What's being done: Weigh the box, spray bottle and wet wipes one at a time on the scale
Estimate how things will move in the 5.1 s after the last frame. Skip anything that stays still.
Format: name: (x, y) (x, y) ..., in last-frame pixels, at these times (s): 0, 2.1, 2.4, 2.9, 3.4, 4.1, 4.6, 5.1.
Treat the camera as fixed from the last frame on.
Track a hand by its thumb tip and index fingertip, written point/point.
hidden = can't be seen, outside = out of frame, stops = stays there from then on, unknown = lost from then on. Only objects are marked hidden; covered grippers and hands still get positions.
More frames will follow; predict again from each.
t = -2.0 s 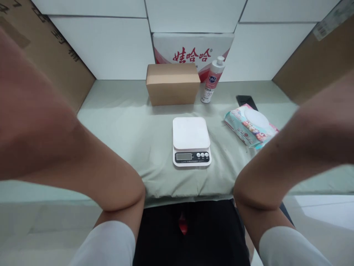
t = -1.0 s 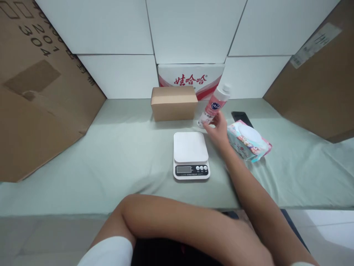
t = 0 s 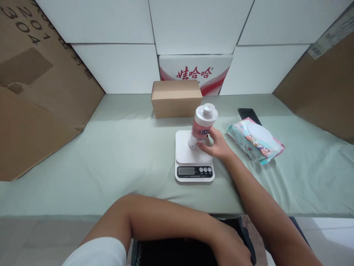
white bottle with pink label: (201, 127) (217, 96) stops
teal and pink wet wipes pack: (256, 141) (256, 141) (256, 141) (250, 142) (194, 141) (194, 144) (190, 142) (238, 138)
right hand: (197, 143)/(197, 132) (211, 108)/(210, 107) (231, 111)/(235, 104) (235, 134)/(242, 119) (191, 152)/(175, 128) (203, 159)/(199, 126) (199, 157)/(187, 127) (239, 138)/(230, 129)

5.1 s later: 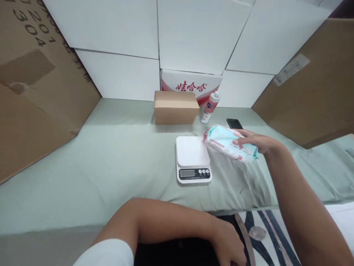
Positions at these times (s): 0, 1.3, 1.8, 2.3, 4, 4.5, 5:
small brown cardboard box: (176, 108) (176, 107) (176, 107) (179, 94) (198, 138) (192, 128) (177, 113)
teal and pink wet wipes pack: (230, 143) (234, 136) stops
right hand: (231, 143)/(223, 136) (177, 115)/(172, 92) (176, 104)/(183, 87) (196, 103)/(202, 91) (225, 154)/(225, 138) (216, 143)/(218, 128) (201, 121)/(197, 114)

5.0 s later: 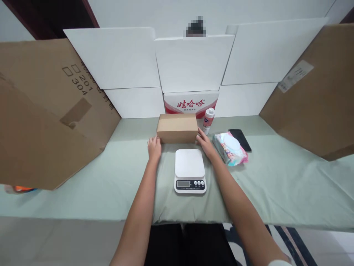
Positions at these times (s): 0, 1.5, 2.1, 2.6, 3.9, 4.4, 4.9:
small brown cardboard box: (178, 129) (172, 123) stops
white bottle with pink label: (208, 121) (208, 130) (191, 151) (198, 143) (203, 130) stops
teal and pink wet wipes pack: (230, 149) (230, 149) (230, 149) (230, 149) (226, 149) (208, 157) (183, 161)
left hand: (158, 138)/(160, 136) (165, 139)/(163, 132) (165, 138)/(164, 132) (164, 138)/(164, 132) (165, 138)/(167, 133) stops
right hand: (196, 136)/(195, 129) (198, 137)/(202, 134) (187, 162)/(187, 154) (192, 151)/(198, 148) (218, 148)/(229, 136) (205, 161)/(197, 139) (187, 170)/(173, 151)

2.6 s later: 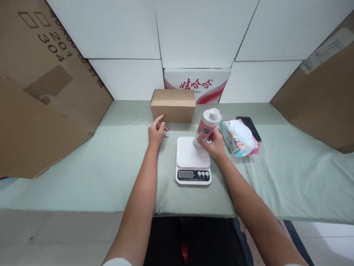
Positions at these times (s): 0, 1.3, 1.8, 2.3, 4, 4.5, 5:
white bottle with pink label: (207, 128) (213, 112) (213, 112) (213, 112) (215, 120) (197, 137) (196, 137)
teal and pink wet wipes pack: (240, 138) (234, 137) (221, 143) (190, 147) (249, 148) stops
left hand: (164, 122)/(164, 116) (166, 123)/(167, 117) (165, 122)/(168, 118) (166, 122)/(169, 119) (168, 122)/(171, 123) stops
right hand: (197, 138)/(203, 135) (226, 136)/(238, 122) (213, 149)/(204, 123) (191, 158)/(176, 137) (201, 124)/(210, 123) (191, 148)/(196, 132) (189, 147)/(195, 139)

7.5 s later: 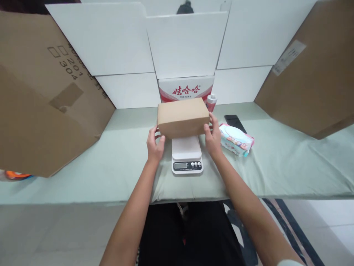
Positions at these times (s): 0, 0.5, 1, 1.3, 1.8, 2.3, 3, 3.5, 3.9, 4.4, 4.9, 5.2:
small brown cardboard box: (184, 118) (176, 112) stops
white bottle with pink label: (210, 105) (210, 105) (207, 109) (205, 111) (188, 127) (188, 129) (197, 123) (204, 118) stops
teal and pink wet wipes pack: (236, 140) (236, 140) (236, 140) (236, 140) (236, 140) (236, 140) (236, 140) (230, 140) (215, 144) (183, 142) (183, 143) (202, 144)
left hand: (164, 136)/(160, 126) (167, 128)/(166, 124) (172, 130)/(174, 130) (171, 130)/(172, 134) (170, 130)/(170, 136) (171, 131)/(171, 136) (171, 130)/(171, 136) (171, 131)/(171, 136) (170, 130)/(170, 136) (171, 129)/(168, 136) (168, 128)/(169, 133) (166, 127)/(168, 132)
right hand: (205, 126)/(207, 114) (195, 122)/(195, 117) unknown

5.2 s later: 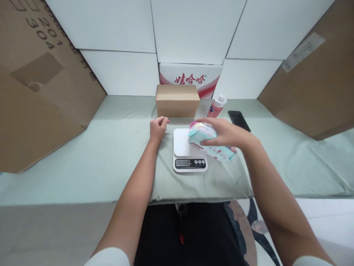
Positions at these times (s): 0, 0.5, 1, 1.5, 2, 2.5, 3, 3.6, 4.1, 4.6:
small brown cardboard box: (178, 100) (178, 100) (178, 100) (178, 100) (178, 100) (178, 100) (178, 100) (182, 99) (192, 130) (190, 133)
white bottle with pink label: (215, 109) (215, 109) (209, 112) (191, 128) (192, 128) (213, 114) (219, 107) stops
teal and pink wet wipes pack: (211, 140) (237, 138) (242, 138) stops
left hand: (167, 118)/(169, 125) (167, 118)/(169, 124) (165, 116)/(168, 122) (166, 117)/(169, 124) (166, 117)/(169, 123) (167, 118)/(170, 124) (162, 111)/(156, 104) (148, 128)/(147, 113) (161, 162)/(158, 145) (162, 163)/(154, 142)
right hand: (202, 144)/(194, 124) (223, 132)/(229, 119) (204, 114)/(210, 107) (186, 134)/(189, 119) (185, 139)/(189, 127) (205, 117)/(222, 105) (197, 104)/(204, 92) (205, 125)/(212, 106) (215, 148)/(220, 130) (214, 152)/(223, 131)

